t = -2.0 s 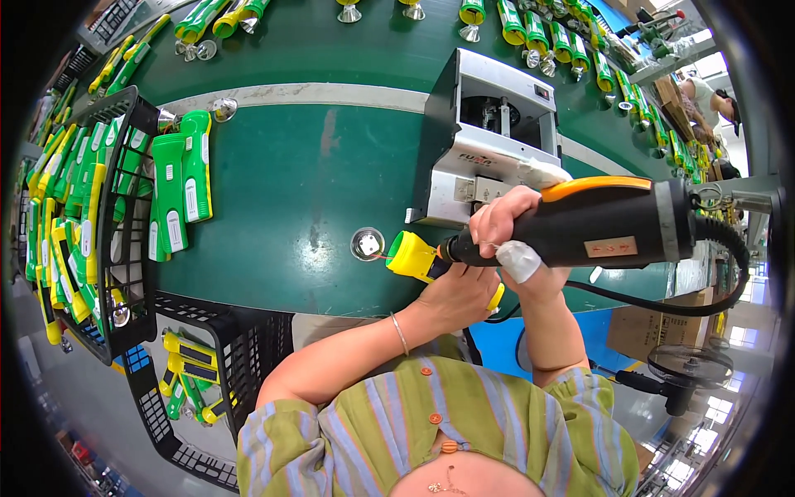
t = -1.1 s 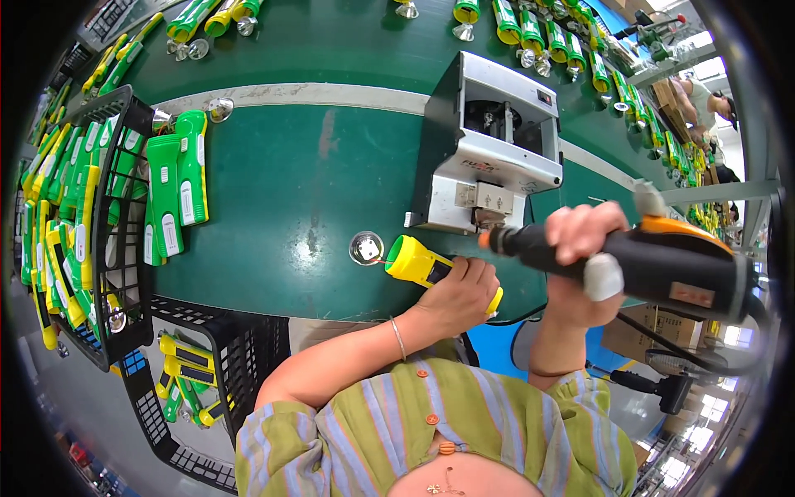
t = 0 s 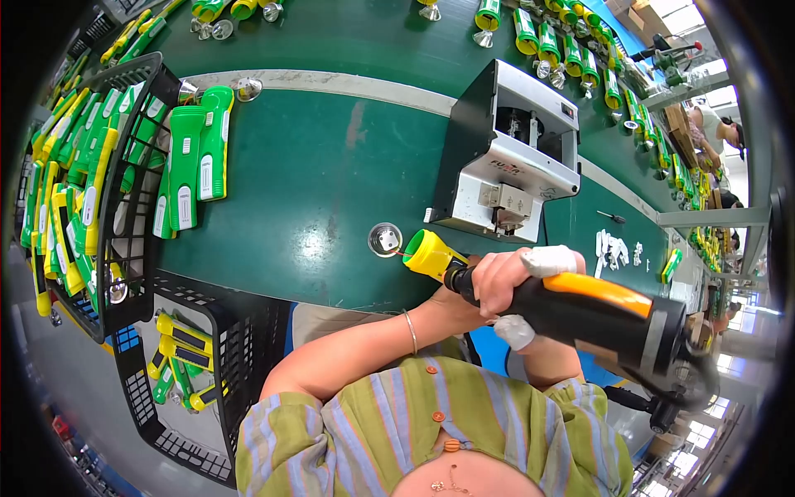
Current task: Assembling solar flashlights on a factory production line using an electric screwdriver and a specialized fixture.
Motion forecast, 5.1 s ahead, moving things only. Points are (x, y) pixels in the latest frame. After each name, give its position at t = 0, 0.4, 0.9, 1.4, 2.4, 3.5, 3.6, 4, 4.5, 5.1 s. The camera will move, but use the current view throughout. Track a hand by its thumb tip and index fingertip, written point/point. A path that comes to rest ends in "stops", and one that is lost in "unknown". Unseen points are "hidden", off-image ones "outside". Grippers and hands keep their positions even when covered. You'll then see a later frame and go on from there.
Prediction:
black and orange electric screwdriver: (578, 313) (554, 341) (617, 302) (646, 184) (598, 257) (579, 285) (579, 283) (633, 273) (623, 177) (586, 298)
green and yellow solar flashlight: (450, 268) (443, 268) (451, 272) (397, 266) (398, 270) (401, 272) (400, 272) (402, 267) (404, 261) (403, 260)
left hand: (480, 269)/(476, 270) (459, 286)/(456, 300) (486, 298)/(494, 284) (441, 290)/(440, 256) (446, 289)/(437, 263) (445, 287)/(438, 258) (443, 287)/(437, 259) (447, 280)/(440, 253) (451, 278)/(446, 246) (451, 279)/(447, 247)
right hand: (526, 306)/(507, 293) (478, 354)/(479, 300) (569, 316)/(560, 286) (601, 204)/(567, 214) (508, 275)/(522, 257) (497, 288)/(526, 260) (498, 286)/(531, 251) (603, 276)/(588, 262) (572, 207)/(567, 205) (556, 284)/(531, 284)

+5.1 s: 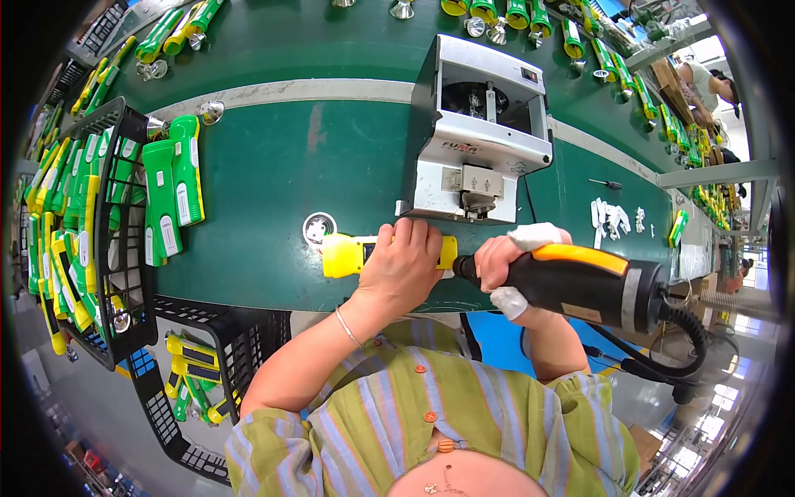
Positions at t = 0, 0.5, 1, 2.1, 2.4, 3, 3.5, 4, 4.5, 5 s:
black and orange electric screwdriver: (569, 283) (564, 288) (577, 288) (575, 265) (577, 269) (571, 256) (574, 258) (585, 260) (637, 224) (649, 222)
green and yellow solar flashlight: (389, 255) (388, 254) (382, 254) (195, 46) (180, 20) stops
green and yellow solar flashlight: (163, 198) (163, 198) (163, 198) (163, 198) (163, 198) (163, 198) (163, 198) (144, 200) (401, 280) (427, 262)
left hand: (437, 270)/(427, 238) (434, 268)/(425, 243) (414, 267)/(416, 240) (226, 16)/(190, 12) outside outside (183, 249)/(144, 234) (146, 240)/(117, 241) (436, 309)/(463, 272) (470, 304)/(474, 267)
right hand: (529, 271)/(506, 272) (477, 291)/(506, 255) (537, 297)/(520, 287) (523, 270)/(554, 228) (522, 269)/(553, 238) (509, 261)/(541, 225) (518, 262)/(542, 237) (530, 258)/(542, 247) (574, 238)/(555, 220) (584, 227)/(572, 207)

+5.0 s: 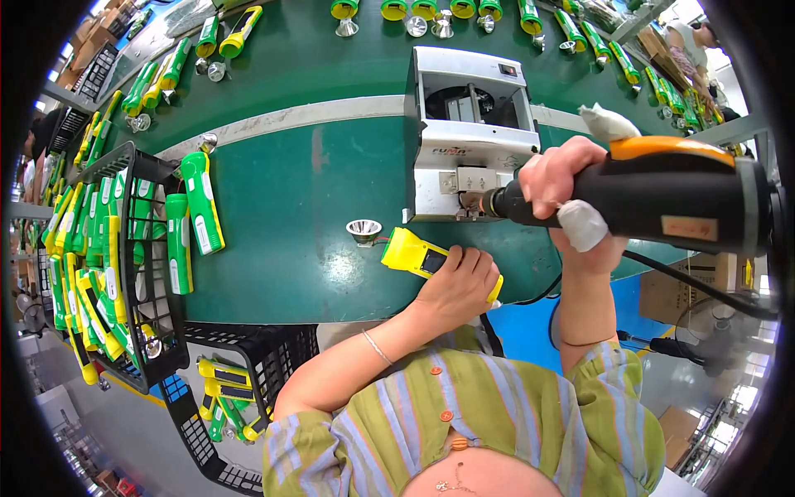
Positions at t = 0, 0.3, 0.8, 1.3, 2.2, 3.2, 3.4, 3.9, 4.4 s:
black and orange electric screwdriver: (634, 196) (598, 121) (558, 187) (544, 215) (592, 119) (527, 299) (526, 285) (619, 176) (577, 193)
green and yellow solar flashlight: (441, 265) (443, 266) (446, 265) (448, 268) (459, 257) (444, 259) (444, 259) (397, 268) (396, 269)
left hand: (487, 301)/(486, 265) (483, 294)/(483, 259) (495, 301)/(484, 266) (496, 301)/(493, 266) (498, 285)/(494, 251) (532, 301)/(533, 255) (524, 291)/(524, 249) (434, 273)/(426, 249) (441, 279)/(426, 253)
right hand: (567, 211)/(558, 194) (508, 164)/(514, 155) (458, 227)/(470, 202) (441, 247)/(458, 229) (522, 167)/(522, 162) (440, 316)/(440, 265) (438, 308)/(443, 261) (533, 179)/(542, 170) (490, 222)/(496, 209)

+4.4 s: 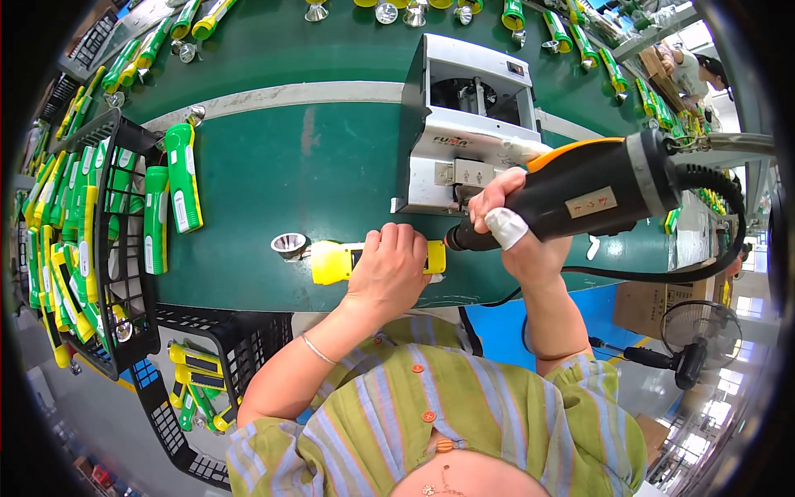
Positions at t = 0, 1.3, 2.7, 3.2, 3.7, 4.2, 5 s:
black and orange electric screwdriver: (578, 195) (572, 203) (551, 211) (540, 208) (530, 206) (547, 208) (603, 189)
left hand: (424, 273)/(411, 245) (421, 274)/(411, 241) (416, 278)/(436, 259) (408, 268)/(409, 241) (409, 267)/(407, 240) (413, 269)/(409, 239) (418, 252)/(411, 223)
right hand: (488, 216)/(494, 203) (503, 224)/(504, 212) (455, 241)/(468, 214) (455, 241)/(466, 219) (455, 246)/(462, 225) (474, 238)/(489, 225) (540, 232)/(534, 209)

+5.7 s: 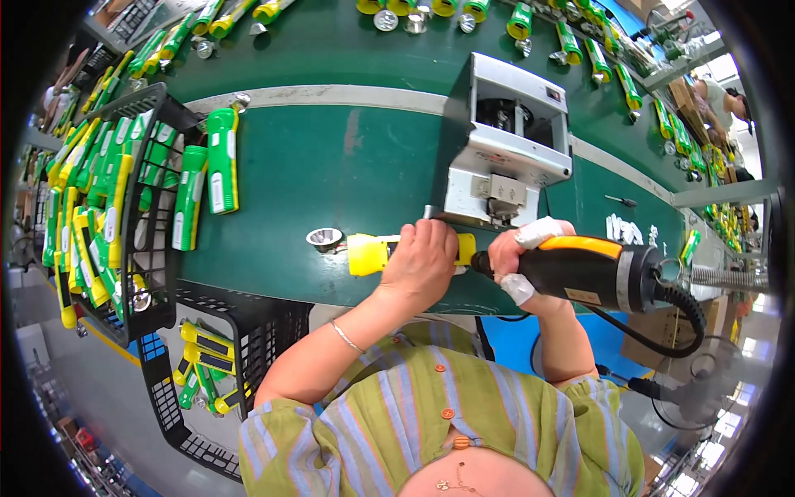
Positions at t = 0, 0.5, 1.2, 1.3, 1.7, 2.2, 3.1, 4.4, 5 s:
black and orange electric screwdriver: (574, 272) (567, 281) (610, 273) (608, 272) (610, 252) (618, 295) (625, 148) (597, 243) (625, 182)
green and yellow solar flashlight: (411, 252) (412, 255) (263, 48) (261, 25) (244, 7) (246, 26) stops
green and yellow solar flashlight: (222, 160) (222, 160) (222, 160) (222, 160) (222, 160) (228, 163) (471, 271) stops
left hand: (446, 263)/(444, 236) (446, 258)/(444, 235) (276, 80)/(263, 58) (271, 49)/(258, 32) (255, 48)/(247, 36) (239, 185)/(247, 176) (489, 300)/(496, 271) (497, 303)/(503, 276) (496, 297)/(502, 269)
right hand: (485, 280)/(508, 271) (492, 287)/(521, 252) (615, 259)/(581, 249) (608, 258)/(578, 247) (605, 241)/(579, 230) (594, 287)/(579, 281) (545, 175)/(550, 162) (519, 250)/(533, 237) (556, 214)/(556, 199)

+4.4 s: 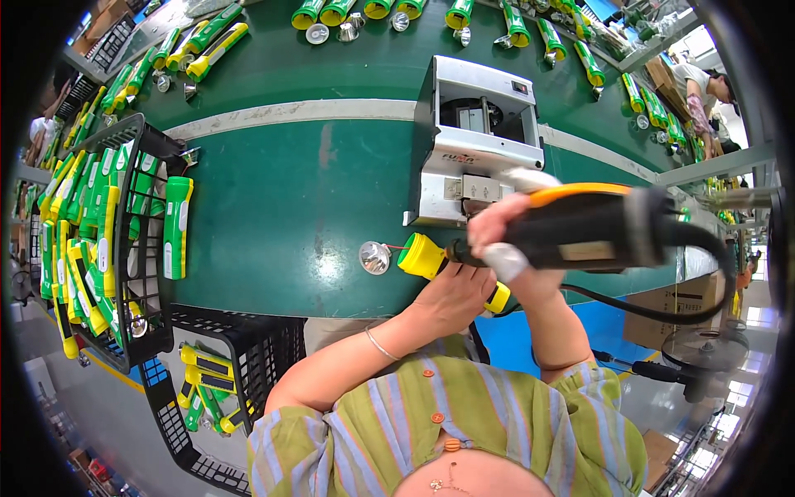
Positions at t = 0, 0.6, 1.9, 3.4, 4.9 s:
black and orange electric screwdriver: (571, 232) (594, 167) (536, 301) (549, 226) (577, 278)
green and yellow solar flashlight: (453, 272) (456, 269) (450, 268) (386, 274) (385, 273)
left hand: (484, 300)/(488, 273) (482, 294)/(486, 267) (498, 293)/(496, 261) (426, 287)/(415, 255) (430, 284)/(417, 254)
right hand: (491, 248)/(505, 233) (523, 209)/(524, 193) (444, 318)/(453, 269) (463, 252)/(475, 227) (501, 301)/(515, 275)

